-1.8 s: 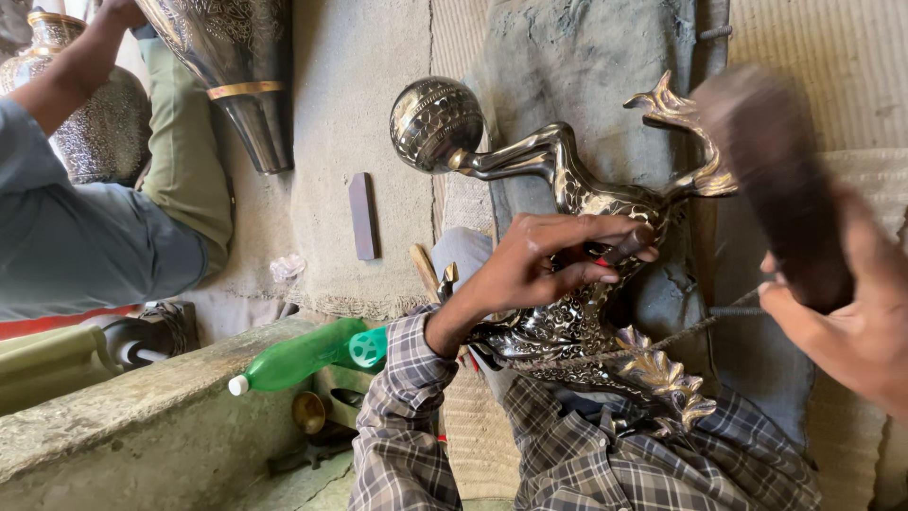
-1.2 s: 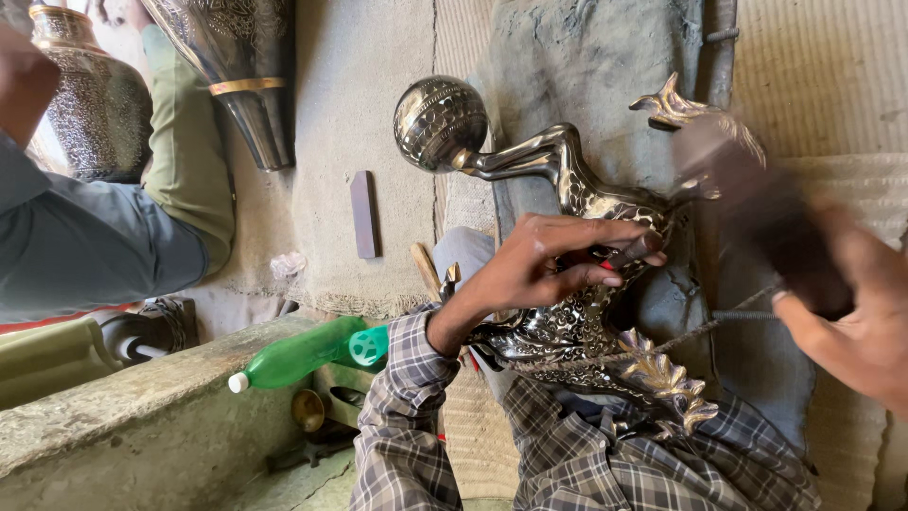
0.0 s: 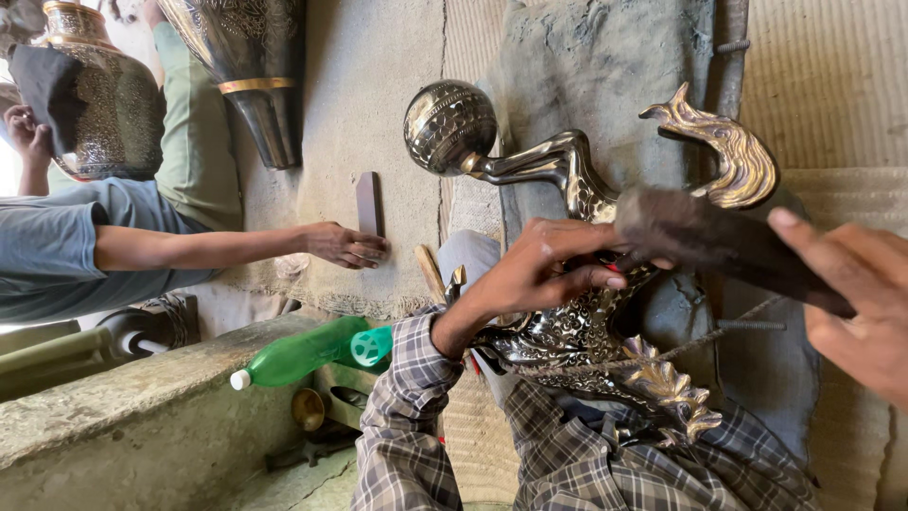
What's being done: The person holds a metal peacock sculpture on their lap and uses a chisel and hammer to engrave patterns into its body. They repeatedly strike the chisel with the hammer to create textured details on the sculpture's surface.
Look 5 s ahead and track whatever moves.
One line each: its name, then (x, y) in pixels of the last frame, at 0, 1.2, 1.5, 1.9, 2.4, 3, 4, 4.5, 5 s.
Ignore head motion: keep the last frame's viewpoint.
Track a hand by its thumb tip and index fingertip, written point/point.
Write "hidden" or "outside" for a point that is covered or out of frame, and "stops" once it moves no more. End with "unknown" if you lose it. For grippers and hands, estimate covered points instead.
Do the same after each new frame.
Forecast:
dark wooden mallet block: (731, 248) (774, 210) (720, 228) (737, 220) (801, 196) (873, 361) (854, 319) (771, 313) (849, 319)
metal chisel with red band: (620, 263) (631, 240) (619, 250) (633, 238) (633, 242) (648, 249) (661, 295) (649, 297) (659, 303)
left hand: (620, 286)/(646, 236) (623, 269)/(642, 216) (623, 270)/(640, 213) (625, 271)/(644, 219) (622, 273)/(644, 216) (634, 280)/(667, 228) (636, 311)/(699, 287) (634, 313)/(693, 290) (627, 312)/(676, 294)
right hand: (808, 296)/(811, 220) (791, 285)/(804, 216) (795, 267)/(810, 208) (794, 272)/(808, 223) (791, 278)/(809, 205) (806, 342)/(827, 353) (806, 374)/(841, 361) (804, 367)/(845, 335) (823, 363)/(842, 340)

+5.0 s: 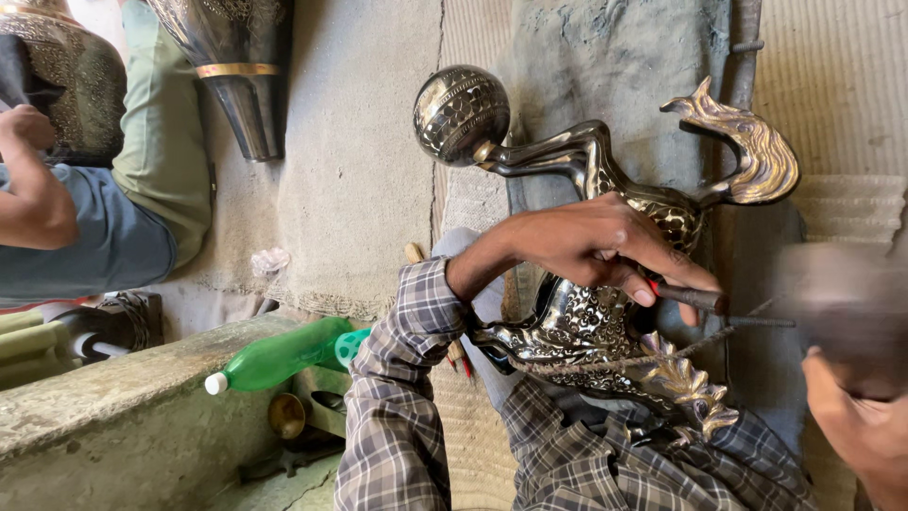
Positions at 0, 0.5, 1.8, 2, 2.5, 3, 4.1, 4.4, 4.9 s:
dark wooden mallet block: (848, 315) (839, 316) (860, 403) (848, 405) (805, 319) (845, 371) (772, 307) (765, 314) (826, 378)
metal chisel with red band: (681, 295) (683, 295) (679, 313) (676, 313) (689, 299) (686, 302) (685, 303) (680, 305) (671, 303)
left hand: (646, 305)/(698, 286) (646, 303)/(710, 284) (643, 313)/(702, 310) (639, 309)/(694, 307) (652, 309)/(718, 289) (641, 304)/(699, 290) (623, 290)/(703, 291) (637, 298)/(703, 294) (641, 313)/(700, 290)
right hand: (823, 359)/(842, 336) (828, 366)/(836, 331) (785, 378)/(825, 380) (777, 370)/(816, 368) (750, 361)/(872, 352) (761, 354)/(816, 341) (766, 351)/(819, 323) (773, 357)/(810, 340) (750, 365)/(777, 371)

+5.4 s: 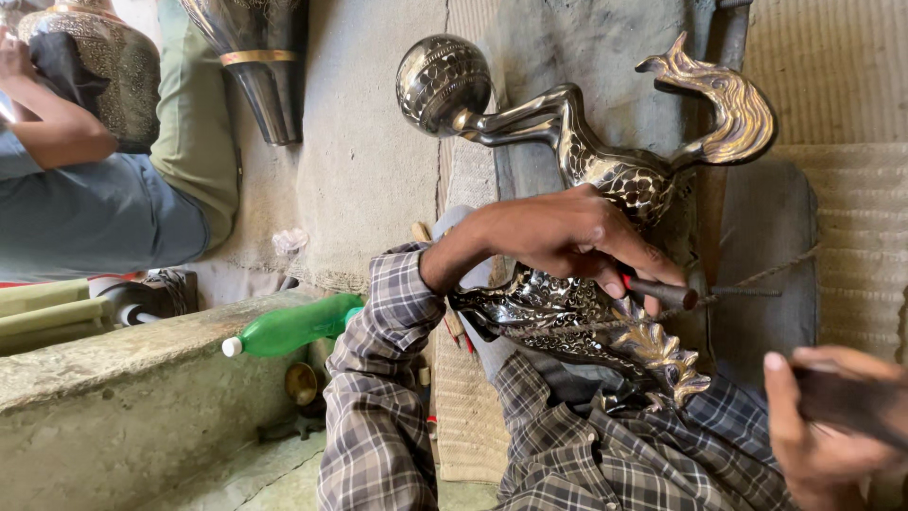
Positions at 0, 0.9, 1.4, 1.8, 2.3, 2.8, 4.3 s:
dark wooden mallet block: (854, 405) (836, 362) (752, 300) (732, 303) (835, 332) (829, 356) (823, 270)
metal chisel with red band: (658, 291) (663, 286) (661, 285) (651, 280) (662, 287) (652, 264) (660, 269)
left hand: (624, 294)/(685, 284) (626, 294)/(692, 273) (630, 291)/(690, 270) (627, 292)/(691, 271) (623, 289)/(681, 277) (619, 268)/(674, 250) (629, 280)/(675, 258)
right hand: (777, 367)/(829, 357) (756, 342)/(796, 340) (752, 330)/(815, 316) (757, 334)/(781, 334) (757, 332)/(779, 323) (750, 334)/(795, 329) (735, 333)/(826, 273)

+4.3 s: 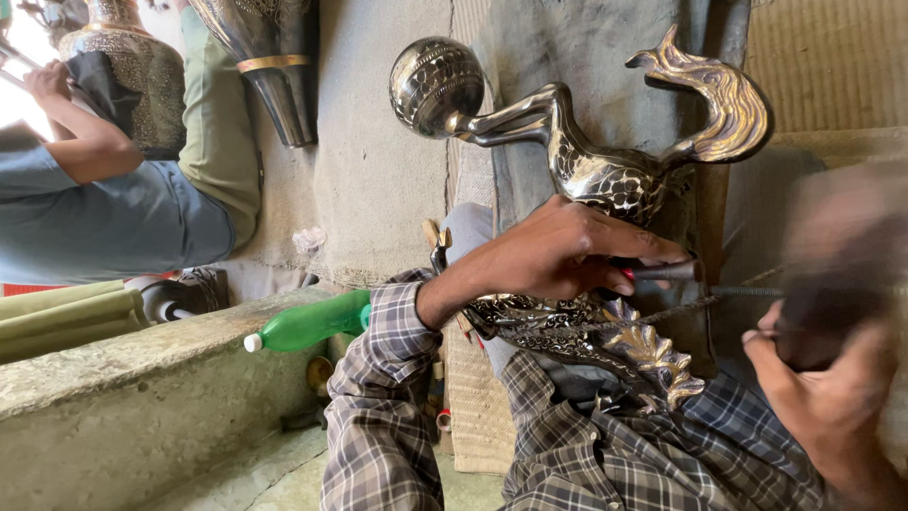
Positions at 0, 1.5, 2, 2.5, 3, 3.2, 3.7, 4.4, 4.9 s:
dark wooden mallet block: (840, 270) (767, 277) (854, 315) (853, 347) (753, 276) (755, 271) (846, 262) (756, 277) (869, 268)
left hand: (629, 282)/(674, 261) (628, 268)/(672, 249) (632, 272)/(677, 252) (628, 284)/(680, 268) (636, 277)/(682, 248) (634, 275)/(677, 246) (638, 279)/(685, 245) (634, 277)/(683, 254) (623, 275)/(671, 259)
right hand: (746, 335)/(841, 273) (767, 337)/(807, 307) (769, 355)/(829, 348) (754, 340)/(804, 324) (761, 339)/(793, 341) (760, 327)/(812, 304) (759, 330)/(806, 287) (766, 335)/(801, 290) (760, 332)/(801, 295)

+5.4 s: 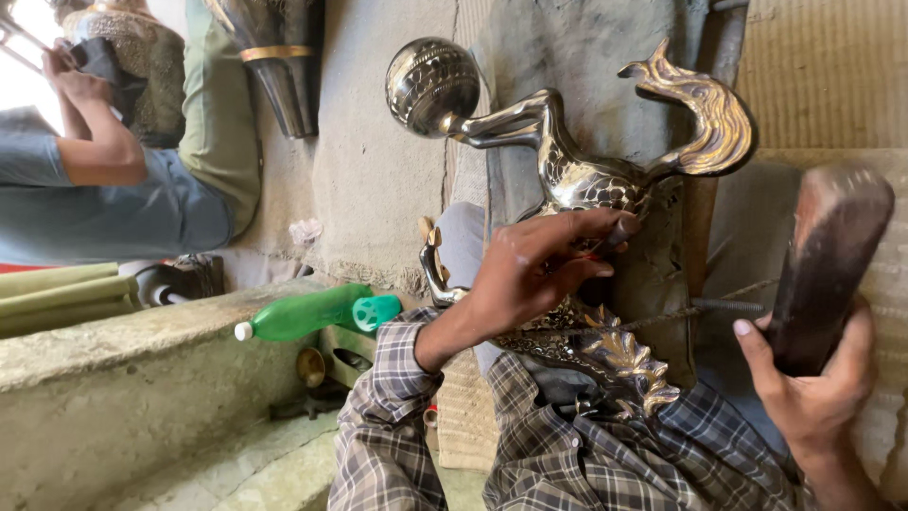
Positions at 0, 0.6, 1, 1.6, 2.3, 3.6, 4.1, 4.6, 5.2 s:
dark wooden mallet block: (826, 270) (720, 257) (771, 220) (718, 231) (737, 229) (814, 266) (775, 236) (826, 228) (777, 231)
metal chisel with red band: (607, 241) (613, 258) (609, 246) (612, 253) (626, 246) (614, 235) (620, 238) stops
left hand: (599, 270)/(617, 218) (595, 283)/(632, 236) (600, 271)/(621, 223) (592, 275)/(617, 239) (599, 271)/(629, 235) (614, 259)/(614, 221) (614, 258)/(619, 223) (613, 257)/(621, 224) (615, 256)/(627, 219)
right hand: (750, 329)/(811, 309) (772, 324)/(778, 306) (761, 312)/(799, 258) (757, 293)/(796, 203) (767, 296)/(779, 229) (794, 327)/(854, 293) (820, 320)/(849, 291) (837, 320)/(830, 296) (822, 299)/(840, 249)

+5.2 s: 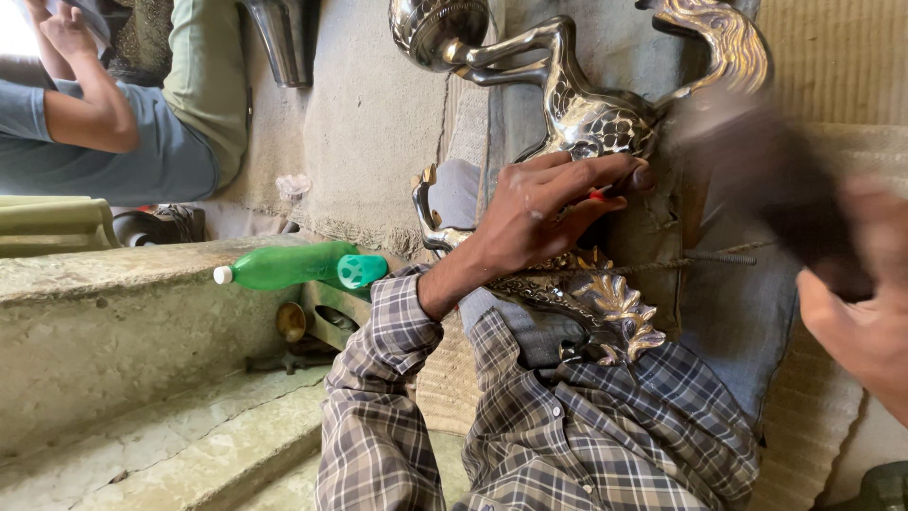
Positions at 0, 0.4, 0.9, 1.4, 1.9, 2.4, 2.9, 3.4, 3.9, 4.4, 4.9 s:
dark wooden mallet block: (773, 192) (742, 192) (796, 178) (850, 257) (903, 311) (747, 188) (827, 120) (738, 172) (835, 276) (814, 350) (826, 226)
metal chisel with red band: (621, 183) (611, 192) (626, 187) (604, 156) (630, 176) (611, 182) (632, 177) (621, 182) (619, 172) (642, 205) (642, 194)
left hand: (609, 208)/(626, 164) (610, 210)/(630, 160) (609, 211)/(633, 163) (604, 185)/(618, 135) (620, 201)/(639, 150) (620, 202)/(640, 158) (618, 203)/(639, 160) (615, 204)/(643, 161) (613, 200)/(647, 146) (614, 224)/(669, 183) (616, 213)/(668, 175)
right hand: (810, 264)/(836, 209) (818, 264)/(844, 180) (812, 266)/(846, 179) (752, 290)/(814, 268) (839, 292)/(854, 298) (813, 263)/(843, 236) (802, 236)/(818, 148) (805, 242)/(791, 171) (739, 287)/(817, 255) (761, 317)/(782, 322) (740, 301)/(781, 282)

